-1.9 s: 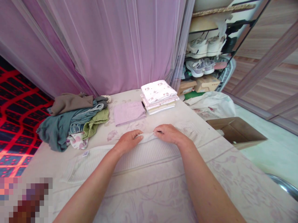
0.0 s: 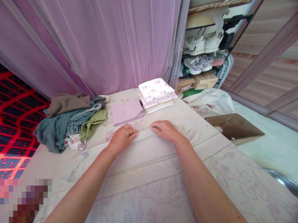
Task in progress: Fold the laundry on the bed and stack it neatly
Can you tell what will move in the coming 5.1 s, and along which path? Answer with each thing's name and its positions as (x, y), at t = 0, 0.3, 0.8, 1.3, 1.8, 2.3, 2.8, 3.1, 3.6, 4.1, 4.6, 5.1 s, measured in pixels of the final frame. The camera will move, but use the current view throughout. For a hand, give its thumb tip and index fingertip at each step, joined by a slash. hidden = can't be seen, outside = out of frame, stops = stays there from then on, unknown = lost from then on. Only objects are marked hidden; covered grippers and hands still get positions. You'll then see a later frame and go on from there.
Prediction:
left hand: (138, 133)/(139, 135) (139, 134)/(138, 138) (137, 134)/(135, 134) (137, 131)/(136, 130) (149, 147)/(147, 132) (149, 146)/(148, 131) (149, 145)/(148, 132) (149, 145)/(147, 132) (148, 144)/(147, 131) (150, 143)/(147, 130) (109, 156)/(104, 146) (74, 168)/(69, 163)
right hand: (153, 128)/(149, 129) (153, 128)/(149, 130) (154, 128)/(155, 130) (156, 124)/(155, 123) (157, 120)/(154, 117) (149, 126)/(150, 119) (169, 130)/(171, 122) (160, 132)/(159, 122) (161, 135)/(162, 125) (161, 135)/(162, 125) (162, 135)/(163, 125) (163, 135)/(164, 126)

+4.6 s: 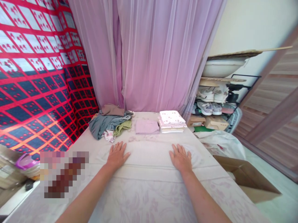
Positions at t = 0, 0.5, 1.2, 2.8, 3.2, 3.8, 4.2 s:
left hand: (129, 153)/(126, 145) (105, 151)/(101, 148) (103, 151)/(100, 150) (104, 148)/(101, 146) (103, 148)/(101, 146) (129, 151)/(129, 143) (173, 154)/(172, 146)
right hand: (171, 151)/(173, 145) (172, 152)/(174, 145) (179, 157)/(180, 151) (195, 156)/(200, 159) unknown

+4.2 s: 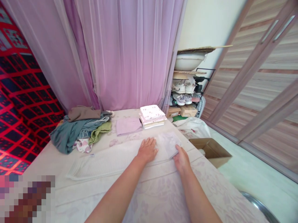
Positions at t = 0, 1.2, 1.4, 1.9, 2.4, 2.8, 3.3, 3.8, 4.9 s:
white ribbed garment: (130, 155) (119, 157) stops
right hand: (175, 145)/(174, 143) (140, 157)/(136, 150) (144, 153)/(142, 145) (140, 153)/(139, 144) (138, 154)/(137, 146) (140, 150)/(139, 141) (143, 150)/(141, 144) (155, 157)/(152, 151) (128, 170)/(126, 158)

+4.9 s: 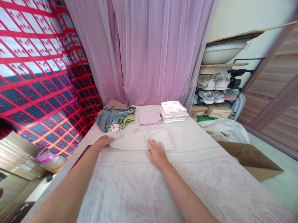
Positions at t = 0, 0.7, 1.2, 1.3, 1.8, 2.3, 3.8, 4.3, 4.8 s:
white ribbed garment: (141, 141) (159, 138) (157, 138) (155, 137) (156, 137) (158, 139) (157, 143) (152, 133) (147, 114)
left hand: (116, 138)/(113, 138) (159, 131)/(158, 127) (146, 143)/(143, 133) (144, 149)/(141, 137) (141, 148)/(144, 140) (152, 141)/(153, 136) (145, 136)/(142, 139) (145, 131)/(141, 130) (140, 115)/(138, 113)
right hand: (148, 151)/(146, 142) (166, 121)/(158, 126) (170, 136)/(168, 131) (169, 135)/(167, 130) (170, 135)/(168, 129) (173, 140)/(173, 132) (170, 140)/(172, 142) (163, 131)/(165, 131) (156, 112)/(159, 108)

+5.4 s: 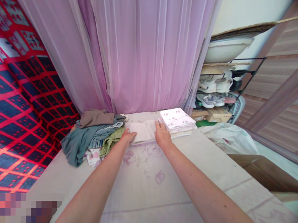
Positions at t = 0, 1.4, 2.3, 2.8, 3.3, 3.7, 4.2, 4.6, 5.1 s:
left hand: (135, 132)/(129, 127) (154, 135)/(155, 129) (145, 133)/(145, 128) (132, 190)/(128, 174) outside/(125, 198) outside/(124, 203) unknown
right hand: (157, 131)/(155, 123) (171, 172)/(164, 169) (173, 169)/(166, 166) (170, 185)/(164, 175) outside/(190, 208) outside/(192, 210) outside/(192, 210) outside/(192, 210) (198, 207)/(191, 203)

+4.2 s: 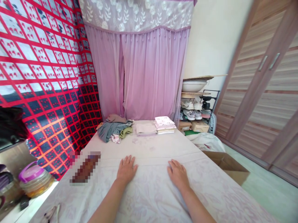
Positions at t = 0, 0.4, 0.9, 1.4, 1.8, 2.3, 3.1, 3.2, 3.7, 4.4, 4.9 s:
right hand: (170, 167)/(169, 162) (170, 167)/(169, 162) (170, 157)/(168, 159) (162, 151)/(159, 151) (164, 149)/(161, 150) (163, 150)/(161, 151) (163, 150)/(160, 151) (162, 150)/(160, 151) (158, 149)/(156, 149) (159, 144)/(157, 145) (169, 142)/(168, 141)

